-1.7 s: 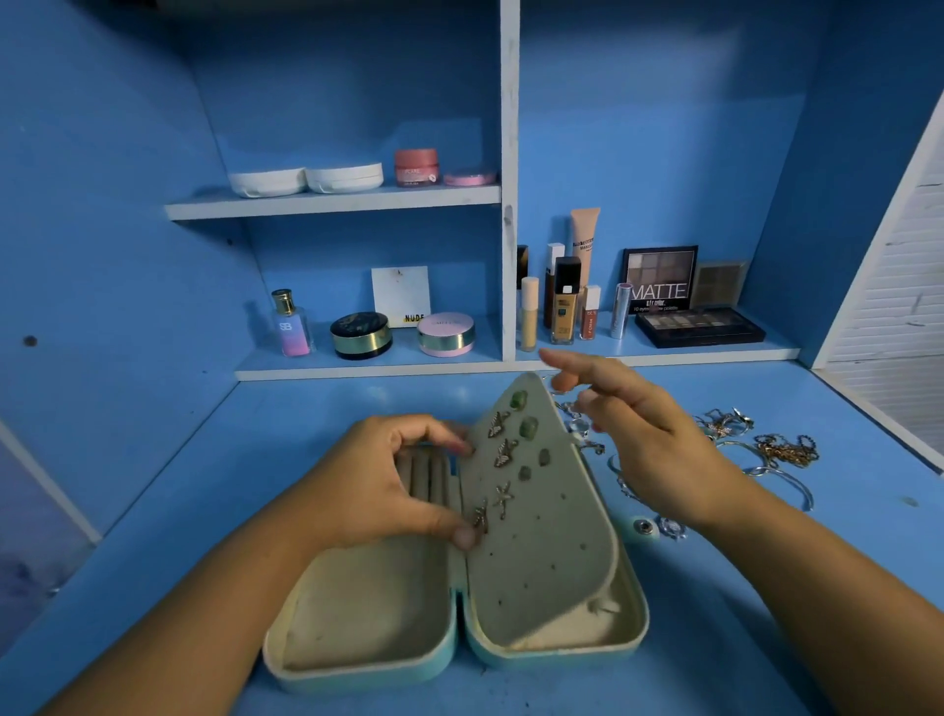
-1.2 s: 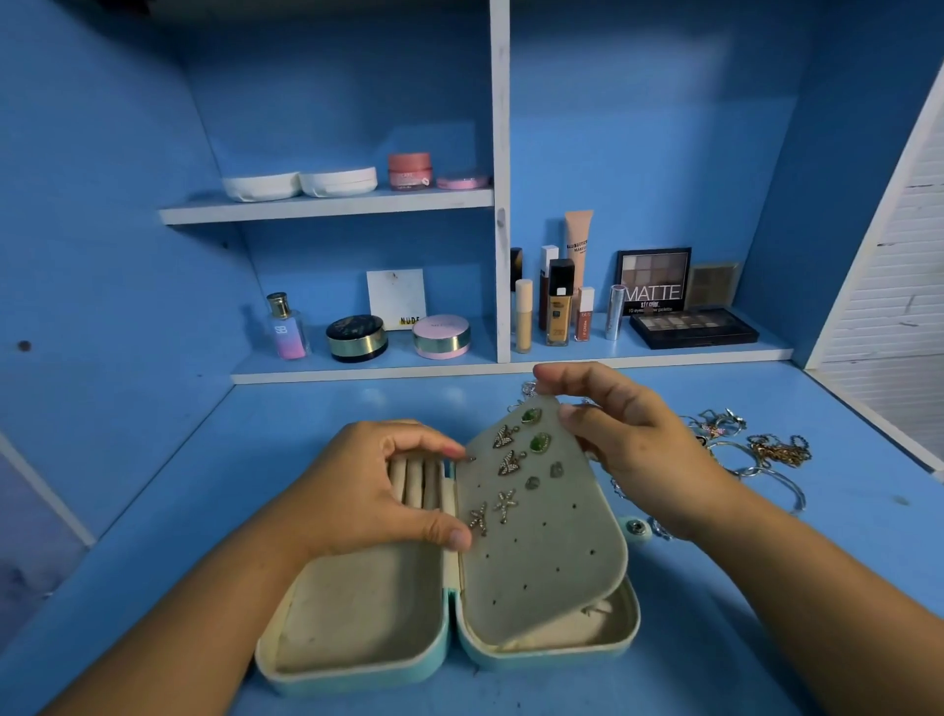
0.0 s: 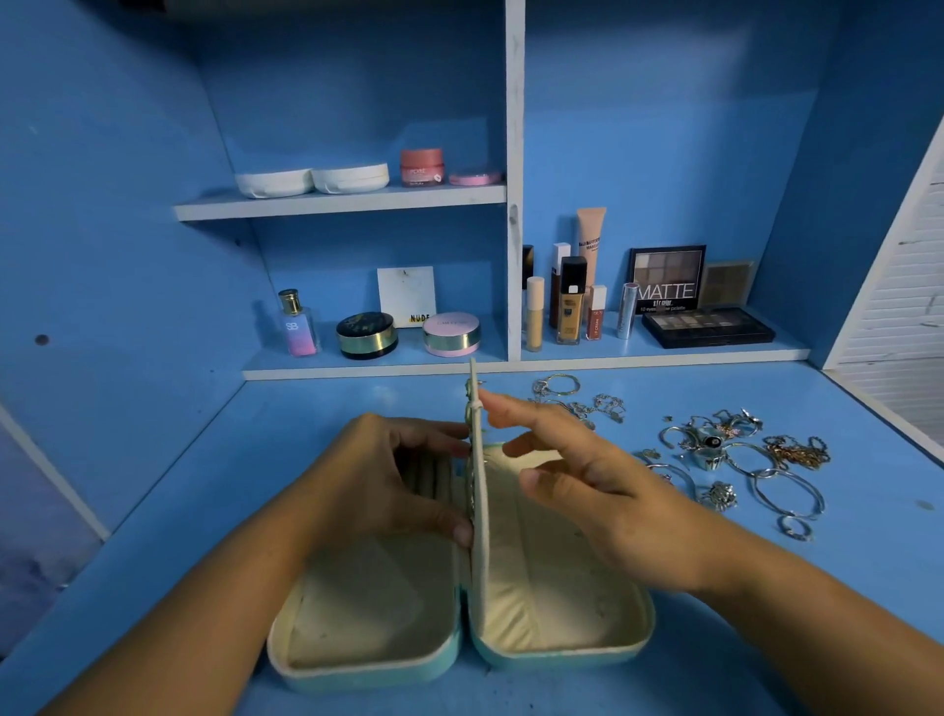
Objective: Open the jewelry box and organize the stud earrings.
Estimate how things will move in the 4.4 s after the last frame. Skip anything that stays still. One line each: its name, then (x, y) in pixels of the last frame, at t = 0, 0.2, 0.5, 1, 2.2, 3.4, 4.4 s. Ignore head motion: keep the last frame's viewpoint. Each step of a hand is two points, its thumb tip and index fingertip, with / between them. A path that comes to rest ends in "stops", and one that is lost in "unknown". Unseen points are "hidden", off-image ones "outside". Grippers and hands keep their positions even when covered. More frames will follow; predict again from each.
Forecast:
left hand: (475, 530)/(474, 454) (478, 464)/(484, 462) (473, 399)/(473, 471) (485, 399)/(503, 441) (483, 380)/(492, 410) (475, 401)/(505, 449) (475, 396)/(505, 450)
right hand: (520, 469)/(477, 396) (519, 476)/(473, 397) (523, 476)/(471, 402) (609, 397)/(571, 390) (685, 409)/(672, 402) (644, 400)/(653, 401) (563, 463)/(545, 464)

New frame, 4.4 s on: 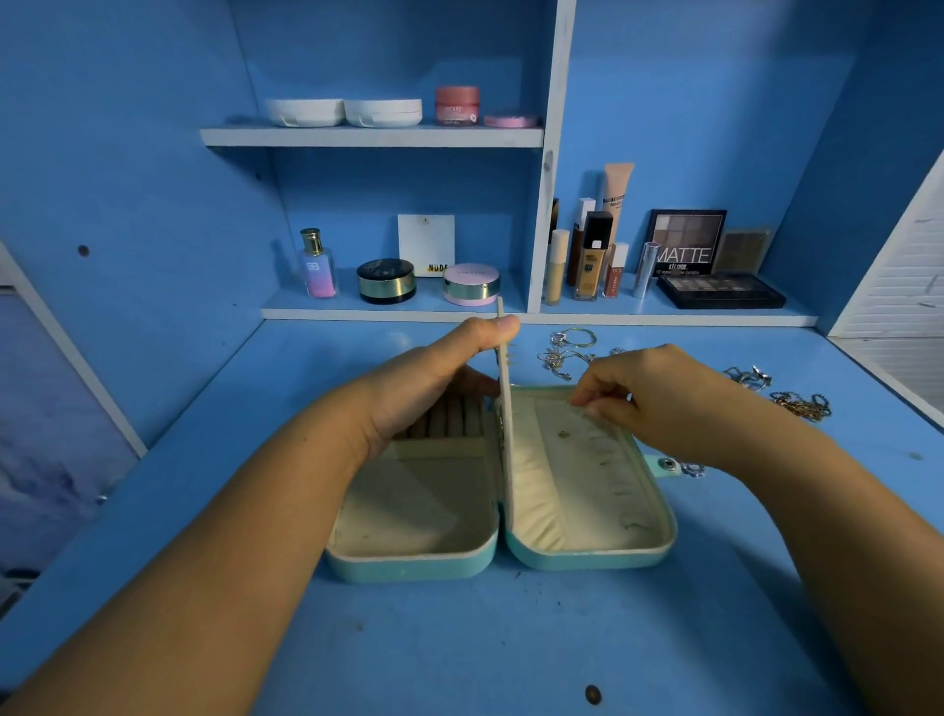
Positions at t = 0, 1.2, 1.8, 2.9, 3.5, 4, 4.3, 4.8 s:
left hand: (524, 322)/(544, 379) (522, 331)/(534, 382) (520, 325)/(537, 376) (524, 325)/(523, 386) (523, 327)/(529, 383) (520, 328)/(532, 368) (518, 325)/(527, 374) (516, 328)/(521, 373)
right hand: (587, 402)/(569, 403) (520, 382)/(518, 392) (523, 379)/(519, 388) (521, 378)/(520, 383) (516, 383)/(518, 395) stops

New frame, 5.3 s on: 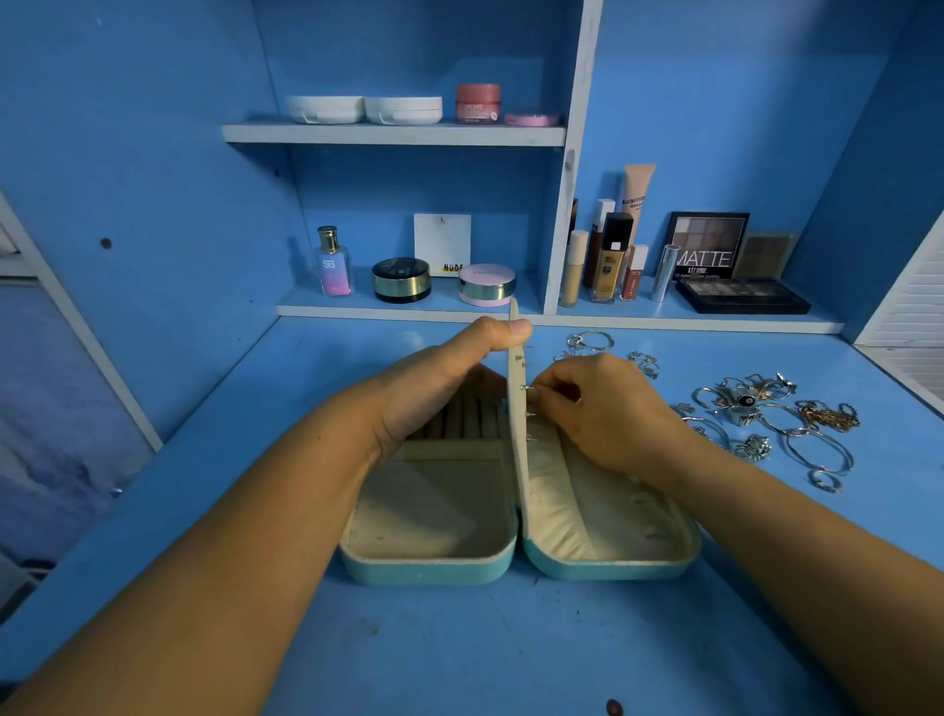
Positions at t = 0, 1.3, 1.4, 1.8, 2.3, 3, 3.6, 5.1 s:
beige perforated earring panel of the jewelry box: (518, 418) (521, 418) (521, 418) (526, 418) (600, 445) (603, 475) stops
right hand: (532, 384)/(525, 393) (530, 384)/(528, 391) (529, 385)/(529, 392) (552, 380)/(534, 374) (608, 358)/(584, 337) (720, 347)/(705, 343) (707, 408)/(731, 418) (552, 410)/(553, 416)

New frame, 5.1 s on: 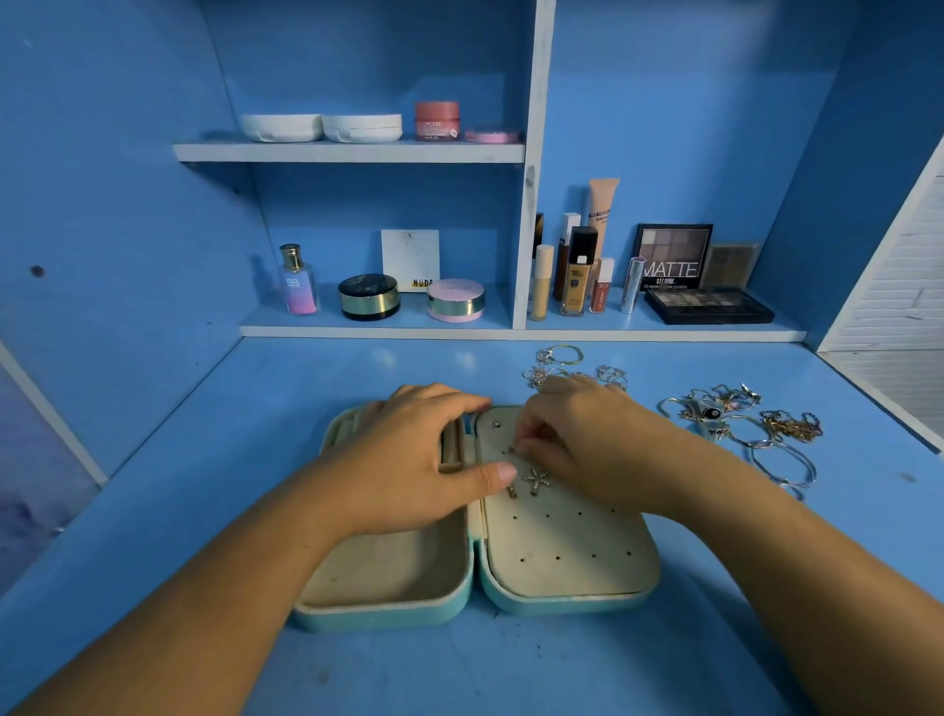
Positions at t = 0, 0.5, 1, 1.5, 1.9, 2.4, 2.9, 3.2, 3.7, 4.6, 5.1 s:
beige perforated earring panel of the jewelry box: (565, 499) (567, 499) (570, 490) (569, 487) (568, 487) (568, 486) (567, 481) (563, 468) (547, 459) (517, 446) (505, 444)
left hand: (523, 471)/(500, 394) (518, 438)/(524, 432) (513, 433)/(511, 436) (507, 431)/(505, 434) (495, 422)/(490, 434) (501, 427)/(492, 436) (514, 439)/(500, 437) (504, 438)/(507, 435) (501, 437)/(491, 422) (543, 609)/(504, 431) (527, 579)/(497, 435)
right hand: (514, 431)/(517, 436) (571, 395)/(569, 401) (573, 384)/(568, 380) (573, 380)/(568, 377) (573, 378)/(568, 374) (572, 374)/(564, 368) (578, 366)/(565, 354) (574, 362)/(555, 343) (582, 372)/(543, 328) (530, 413)/(517, 318) (574, 431)/(562, 425)

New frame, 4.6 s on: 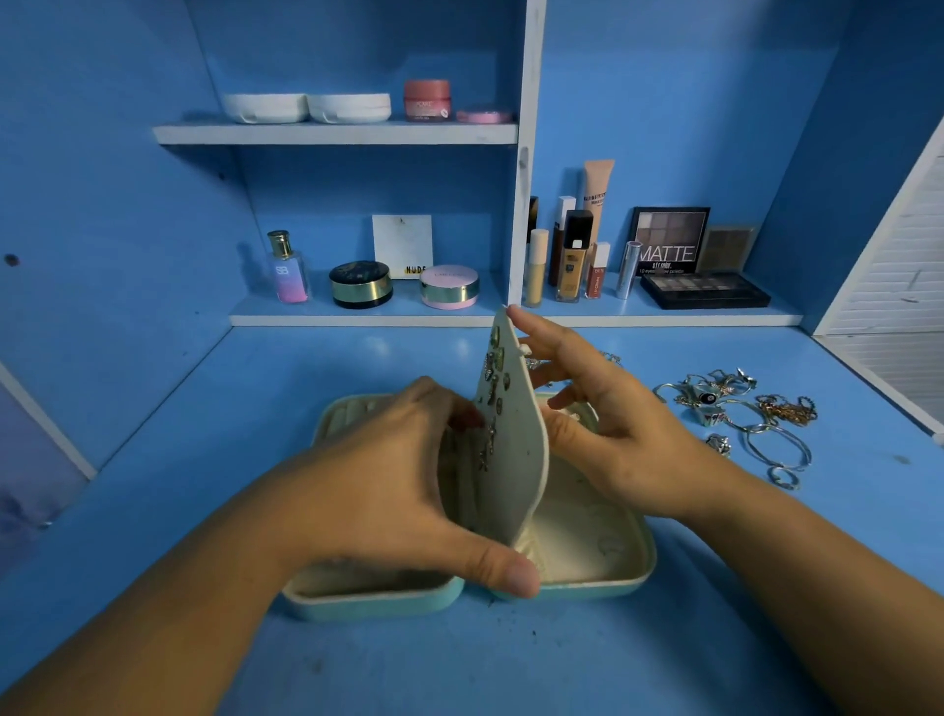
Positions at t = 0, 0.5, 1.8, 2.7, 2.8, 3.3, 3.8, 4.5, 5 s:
beige perforated earring panel of the jewelry box: (510, 435) (498, 432) (493, 433) stops
left hand: (537, 599)/(498, 419) (522, 569)/(491, 423) (512, 572)/(489, 425) (511, 569)/(488, 423) (507, 572)/(488, 423) (508, 584)/(493, 428) (508, 579)/(496, 427) stops
right hand: (524, 401)/(510, 304) (569, 418)/(557, 413) (564, 411)/(552, 408) (539, 432)/(539, 432) (539, 432)/(541, 432) (512, 410)/(509, 419) (503, 408)/(500, 421) stops

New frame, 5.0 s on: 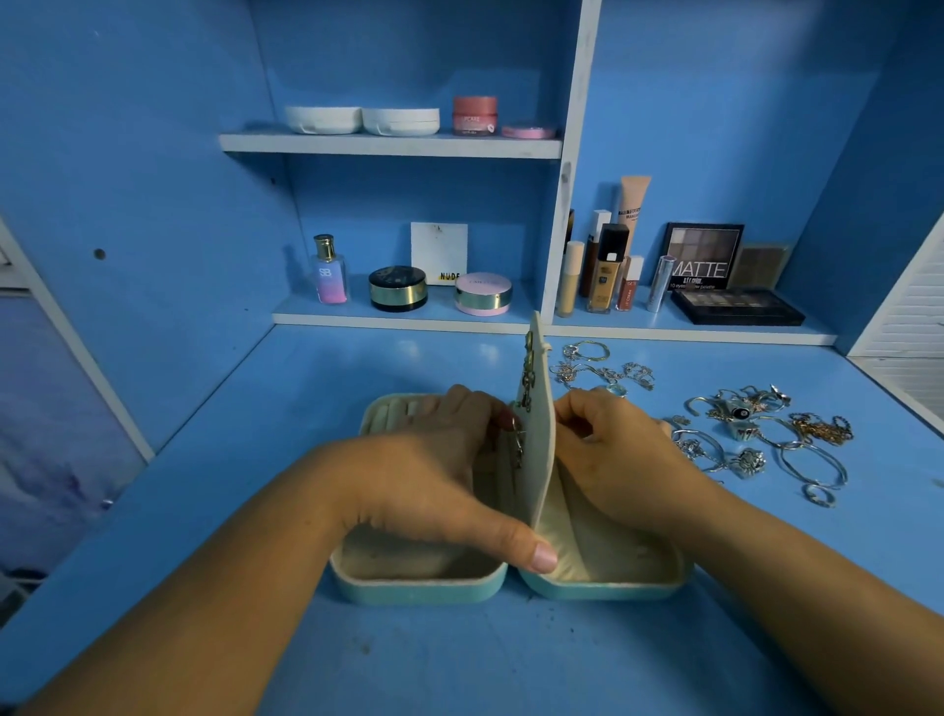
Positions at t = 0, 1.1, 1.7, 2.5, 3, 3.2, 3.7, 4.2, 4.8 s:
beige perforated earring panel of the jewelry box: (533, 433) (534, 433) (560, 435) (598, 492) (598, 492) (598, 492) (598, 492) (604, 481) (523, 440)
left hand: (556, 565)/(525, 431) (555, 561)/(529, 430) (564, 567)/(534, 430) (569, 536)/(531, 386) (562, 527)/(534, 386) (561, 528)/(535, 387) (563, 523)/(539, 408) (548, 492)/(529, 395) (492, 355)/(547, 384)
right hand: (539, 412)/(536, 430) (524, 428)/(531, 428) (548, 423)/(547, 430) (615, 450)/(592, 410) (690, 400)/(680, 401) (682, 410)/(679, 409) (629, 390)/(638, 412) (634, 360)/(610, 387) (573, 402)/(517, 357)

